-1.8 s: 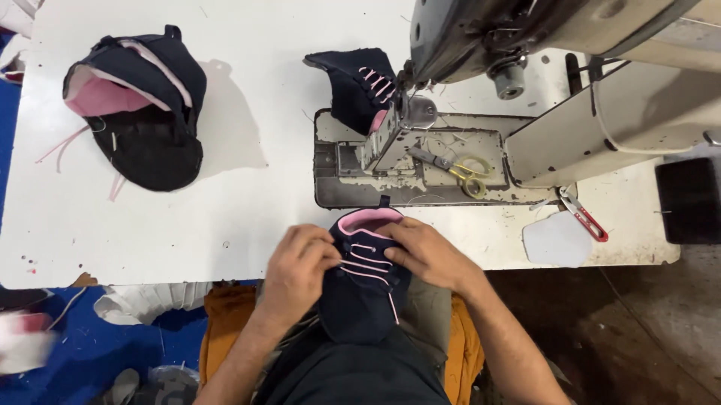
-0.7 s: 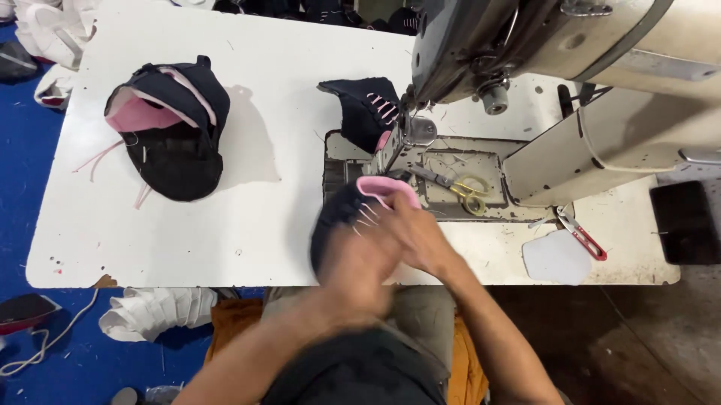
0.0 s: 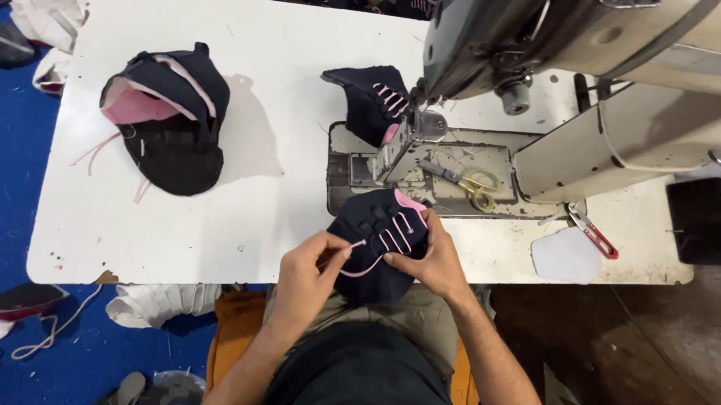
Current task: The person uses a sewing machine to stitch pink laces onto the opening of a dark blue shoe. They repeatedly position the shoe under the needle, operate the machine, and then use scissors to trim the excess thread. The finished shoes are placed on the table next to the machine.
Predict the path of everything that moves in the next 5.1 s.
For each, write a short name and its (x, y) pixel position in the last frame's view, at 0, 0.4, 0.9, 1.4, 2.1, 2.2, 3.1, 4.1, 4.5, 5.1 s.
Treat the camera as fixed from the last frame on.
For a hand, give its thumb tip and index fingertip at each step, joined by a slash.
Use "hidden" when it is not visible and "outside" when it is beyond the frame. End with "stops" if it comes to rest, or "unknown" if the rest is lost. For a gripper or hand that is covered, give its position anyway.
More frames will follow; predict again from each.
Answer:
navy shoe upper with pink laces: (377, 245) (373, 249) (373, 246) (357, 220) (353, 220) (350, 222) (360, 250) (360, 253) (353, 248) (355, 246)
left hand: (347, 247)/(343, 247) (348, 243)/(341, 243) (351, 240)/(348, 236) (355, 268)/(367, 253) (373, 254)/(369, 247) (376, 257)/(373, 245) (332, 226)/(331, 219) (342, 231)/(335, 223) (316, 215)/(313, 209) (369, 278)/(374, 267)
right hand: (387, 258)/(404, 221) (378, 265)/(394, 213) (374, 269)/(392, 234) (370, 231)/(390, 192) (378, 254)/(386, 200) (383, 246)/(385, 203) (373, 267)/(383, 226) (370, 271)/(381, 232) (375, 264)/(383, 223) (380, 234)/(385, 229)

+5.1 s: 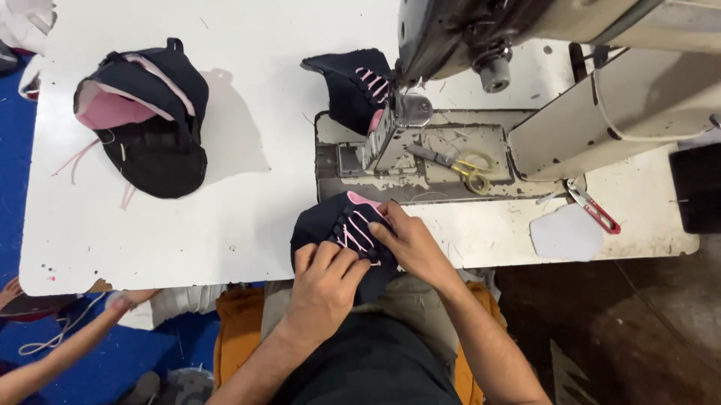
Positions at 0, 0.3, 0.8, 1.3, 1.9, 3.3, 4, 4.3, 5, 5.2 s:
navy shoe upper with pink laces: (346, 239) (343, 238) (334, 241) (333, 244) (362, 283) (368, 283) stops
left hand: (361, 271)/(364, 260) (368, 271)/(371, 262) (383, 267)/(385, 251) (374, 262)/(374, 255) (360, 258)/(358, 250) (363, 256)/(354, 238) stops
right hand: (372, 225)/(377, 219) (369, 224)/(376, 219) (370, 224)/(367, 220) (369, 234)/(366, 226) (368, 243)/(361, 232) (377, 259)/(382, 252) (377, 259)/(378, 247) (380, 259)/(381, 251) stops

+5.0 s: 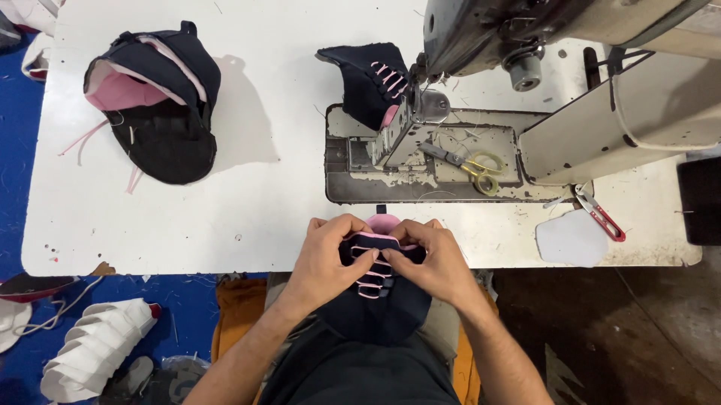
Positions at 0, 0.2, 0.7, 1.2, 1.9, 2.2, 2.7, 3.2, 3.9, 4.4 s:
navy shoe upper with pink laces: (374, 281) (373, 282) (381, 259) (408, 186) (407, 175) (407, 166) (411, 165) (412, 169) (400, 166) (400, 166)
navy shoe upper with pink laces: (371, 82) (371, 82) (371, 82) (371, 82) (371, 82) (371, 82) (371, 82) (371, 82) (379, 71) outside
yellow-handled scissors: (470, 168) (470, 168) (470, 168) (470, 168) (470, 168) (470, 168) (470, 168) (470, 168) (491, 180) (503, 157)
left hand: (373, 256)/(364, 235) (372, 257)/(363, 237) (383, 220)/(370, 198) (410, 119)/(406, 108) (403, 106)/(403, 90) (406, 102)/(402, 83) (409, 105)/(404, 90) (406, 109)/(400, 92) (408, 68)/(388, 36) outside
right hand: (386, 256)/(391, 247) (391, 257)/(391, 251) (398, 220)/(406, 193) (431, 115)/(436, 98) (429, 105)/(422, 96) (433, 104)/(430, 95) (660, 150)/(709, 136) (642, 157)/(683, 140) (491, 188)/(488, 167) (501, 191)/(470, 178)

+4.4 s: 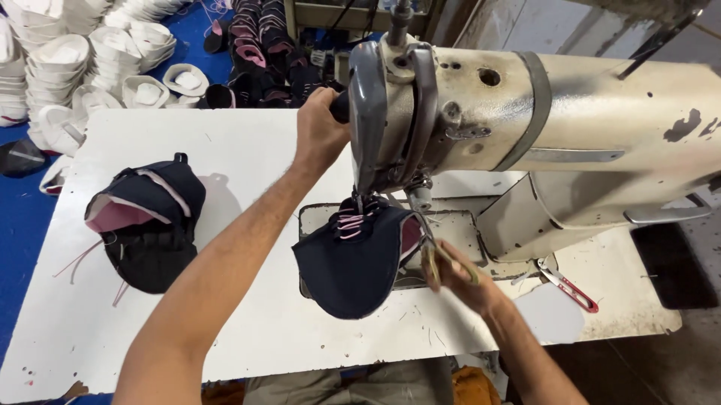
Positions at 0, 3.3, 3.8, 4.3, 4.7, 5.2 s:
navy shoe upper with pink laces: (144, 232) (272, 309) (330, 349) (337, 359) (339, 358) (336, 350)
yellow-handled scissors: (434, 245) (410, 256) stops
left hand: (367, 114)/(342, 112) (247, 323)/(256, 316) (301, 340)/(292, 313) (354, 334)/(350, 321) (348, 346)/(348, 335) (320, 333)/(327, 319)
right hand: (447, 270)/(424, 257) (649, 231)/(638, 223) (357, 310)/(353, 300) (352, 309)/(344, 292) (359, 323)/(350, 298) (357, 323)/(354, 297)

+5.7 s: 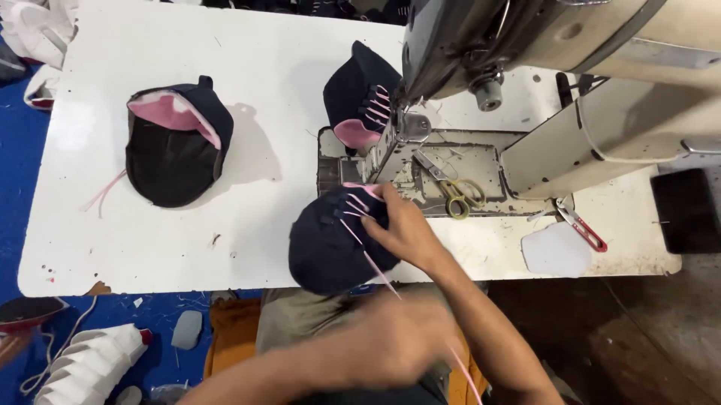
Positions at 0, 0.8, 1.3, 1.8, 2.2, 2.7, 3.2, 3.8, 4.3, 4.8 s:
navy shoe upper with pink laces: (341, 239) (365, 249) (365, 249) (365, 249) (368, 250) (353, 236) (351, 232) (346, 232) (358, 237) (350, 248)
left hand: (445, 353)/(449, 351) (330, 261)/(326, 254) (336, 252)/(332, 250) (338, 245)/(334, 241) (351, 244)/(348, 234) (413, 322)/(419, 310) (365, 261)/(362, 255) (379, 262)/(378, 248) (353, 212)/(356, 209) (320, 236)/(317, 232)
right hand: (366, 219)/(375, 193) (374, 265)/(391, 227) (372, 266)/(391, 230) (368, 268)/(384, 214) (370, 274)/(388, 238) (368, 245)/(387, 210) (388, 223)/(387, 206) (387, 226)/(384, 210) (381, 228)/(389, 218) (365, 268)/(379, 232)

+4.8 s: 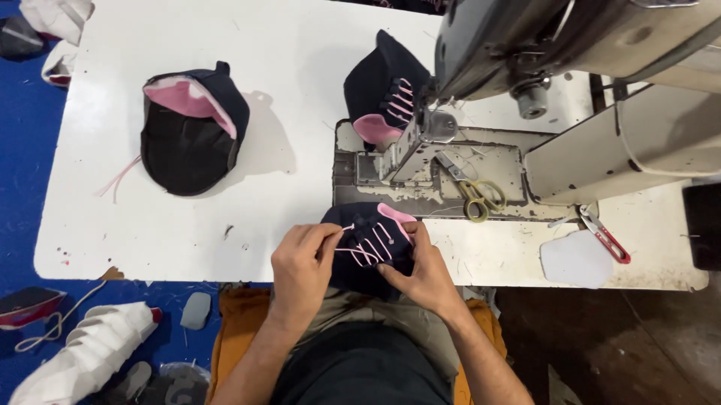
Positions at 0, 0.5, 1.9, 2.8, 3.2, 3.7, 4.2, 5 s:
navy shoe upper with pink laces: (367, 247) (372, 249) (351, 250) (347, 242) (344, 258) (346, 260) (345, 256) (388, 280)
left hand: (338, 234)/(335, 229) (356, 228)/(347, 223) (396, 276)/(395, 270) (397, 292)/(401, 283) (393, 302)/(404, 276) (386, 293)/(383, 285) (397, 287)/(403, 269) (391, 260)/(389, 253)
right hand: (380, 268)/(397, 232) (380, 270)/(393, 227) (395, 233)/(395, 226) (398, 234)/(393, 230) (395, 239)/(392, 232) (390, 244)/(392, 232) (394, 240)/(393, 233) (403, 245)/(393, 229)

